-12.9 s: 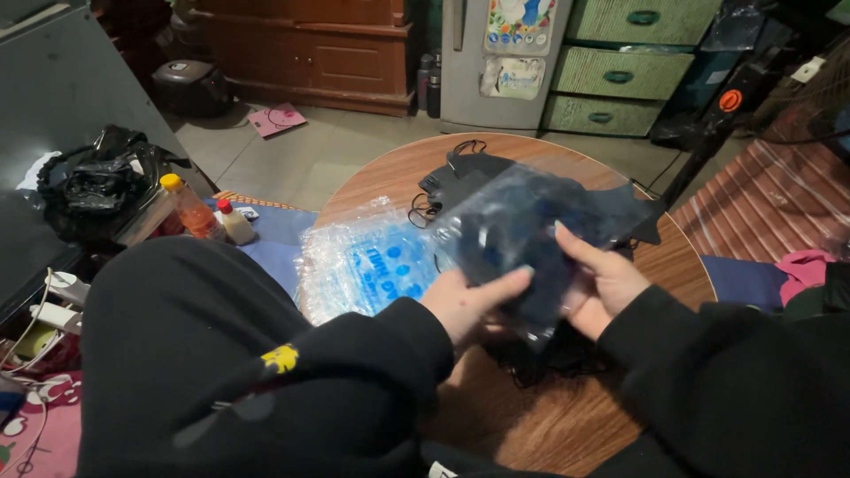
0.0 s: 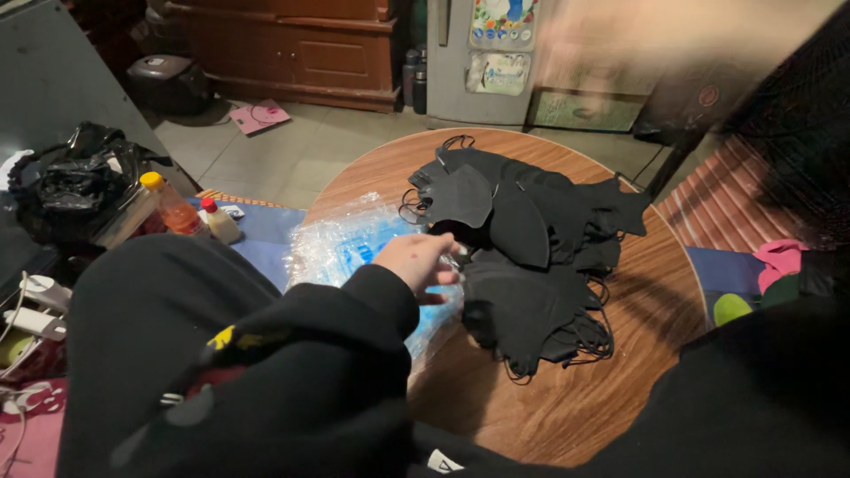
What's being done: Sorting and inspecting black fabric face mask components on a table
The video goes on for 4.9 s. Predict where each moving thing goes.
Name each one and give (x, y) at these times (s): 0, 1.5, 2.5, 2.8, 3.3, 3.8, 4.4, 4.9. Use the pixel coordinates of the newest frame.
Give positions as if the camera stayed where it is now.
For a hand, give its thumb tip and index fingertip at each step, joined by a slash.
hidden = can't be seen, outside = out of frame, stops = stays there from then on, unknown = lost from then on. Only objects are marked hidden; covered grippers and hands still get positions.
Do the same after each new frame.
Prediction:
stack of black face masks: (461, 197) (470, 286) (472, 241) (492, 264) (504, 272) (503, 264) (504, 268) (505, 275)
left hand: (456, 243)/(459, 253) (480, 241)/(467, 265) (485, 196)/(501, 233) (495, 219)/(505, 248) (515, 242)/(517, 267) (500, 226)/(508, 252) (502, 227)/(508, 256) (518, 246)/(523, 276)
right hand: (540, 117)/(539, 138) (530, 246)/(550, 237) (473, 272)/(477, 258) (493, 244)/(510, 199) (524, 221)/(527, 217) (515, 230)/(513, 215) (516, 230)/(516, 218) (510, 245)/(508, 235)

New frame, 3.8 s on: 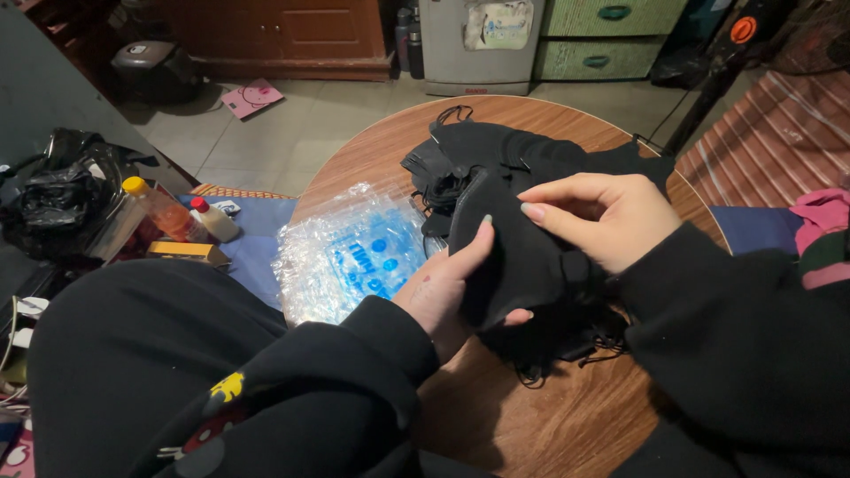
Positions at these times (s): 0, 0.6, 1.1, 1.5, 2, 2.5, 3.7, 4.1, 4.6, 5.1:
stack of black face masks: (511, 252) (513, 255) (515, 263) (488, 254) (454, 244) (449, 245) (499, 261) (505, 265) (512, 276) (511, 285)
black face mask: hidden hidden hidden hidden (567, 188) (571, 210) (512, 248) hidden hidden hidden
left hand: (503, 213)/(516, 237) (506, 214)/(516, 242) (526, 234)/(534, 264) (486, 216)/(478, 249) (461, 219)/(463, 245) (441, 220)/(447, 246) (501, 215)/(501, 248) (519, 225)/(517, 258) (522, 253)/(517, 280) (517, 257)/(513, 291)
right hand: (523, 212)/(520, 195) (524, 212)/(524, 197) (519, 228)/(516, 216) (517, 232)/(519, 207) (597, 194)/(596, 193) (586, 186)/(601, 197) (508, 223)/(508, 197) (507, 217)/(505, 197) (494, 225)/(483, 186) (486, 249)/(470, 198)

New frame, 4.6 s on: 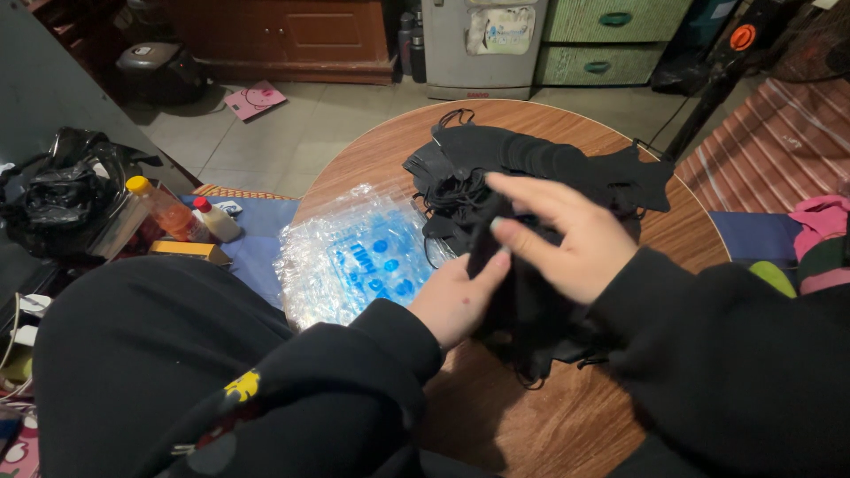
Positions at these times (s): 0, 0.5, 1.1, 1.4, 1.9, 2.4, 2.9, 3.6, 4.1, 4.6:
stack of black face masks: (511, 276) (510, 285) (478, 257) (481, 258) (488, 264) (490, 267) (499, 260) (503, 267) (500, 275) (442, 246)
black face mask: hidden (577, 200) (581, 210) (577, 211) (576, 211) (583, 168) (512, 247) hidden hidden hidden
left hand: (521, 254)/(517, 281) (516, 257)/(512, 291) (462, 226)/(486, 253) (465, 231)/(489, 257) (497, 233)/(499, 276) (500, 238)/(502, 276) (499, 244)/(499, 277) (508, 257)/(504, 284) (511, 257)/(504, 299) (437, 202)/(437, 258)
right hand: (494, 225)/(484, 187) (486, 249)/(471, 199) (599, 204)/(638, 194) (587, 218)/(624, 214) (595, 220)/(629, 212) (590, 153)/(605, 146) (500, 225)/(503, 193) (504, 234)/(500, 190) (483, 252)/(470, 200) (508, 189)/(517, 178)

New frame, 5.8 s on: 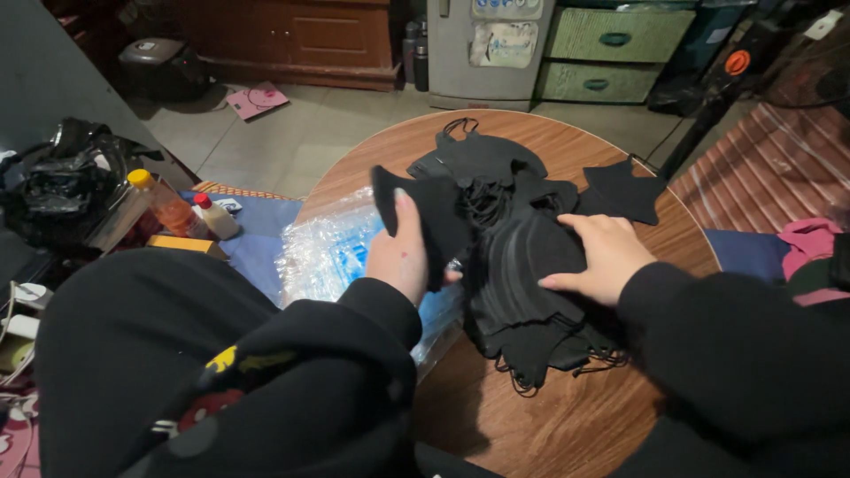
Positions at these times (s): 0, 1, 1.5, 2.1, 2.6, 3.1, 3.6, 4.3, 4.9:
stack of black face masks: (428, 223) (515, 267) (520, 273) (513, 278) (477, 248) (423, 228) (438, 232) (444, 236) (504, 261)
black face mask: hidden hidden hidden hidden hidden (543, 254) (552, 251) (582, 221) (522, 254)
left hand: (408, 185)/(421, 228) (525, 204)/(532, 266) (558, 253)/(546, 289) (538, 272)/(519, 310) (472, 210)/(470, 252) (457, 189)/(461, 232) (447, 197)/(456, 237) (430, 196)/(452, 233) (528, 216)/(517, 258)
right hand: (546, 282)/(561, 224) (521, 212)/(526, 194) (524, 217)/(522, 203) (506, 234)/(480, 219) (517, 260)/(519, 228) (524, 289)/(548, 224) (530, 284)/(553, 215) (592, 188)/(603, 184) (515, 227)/(518, 197)

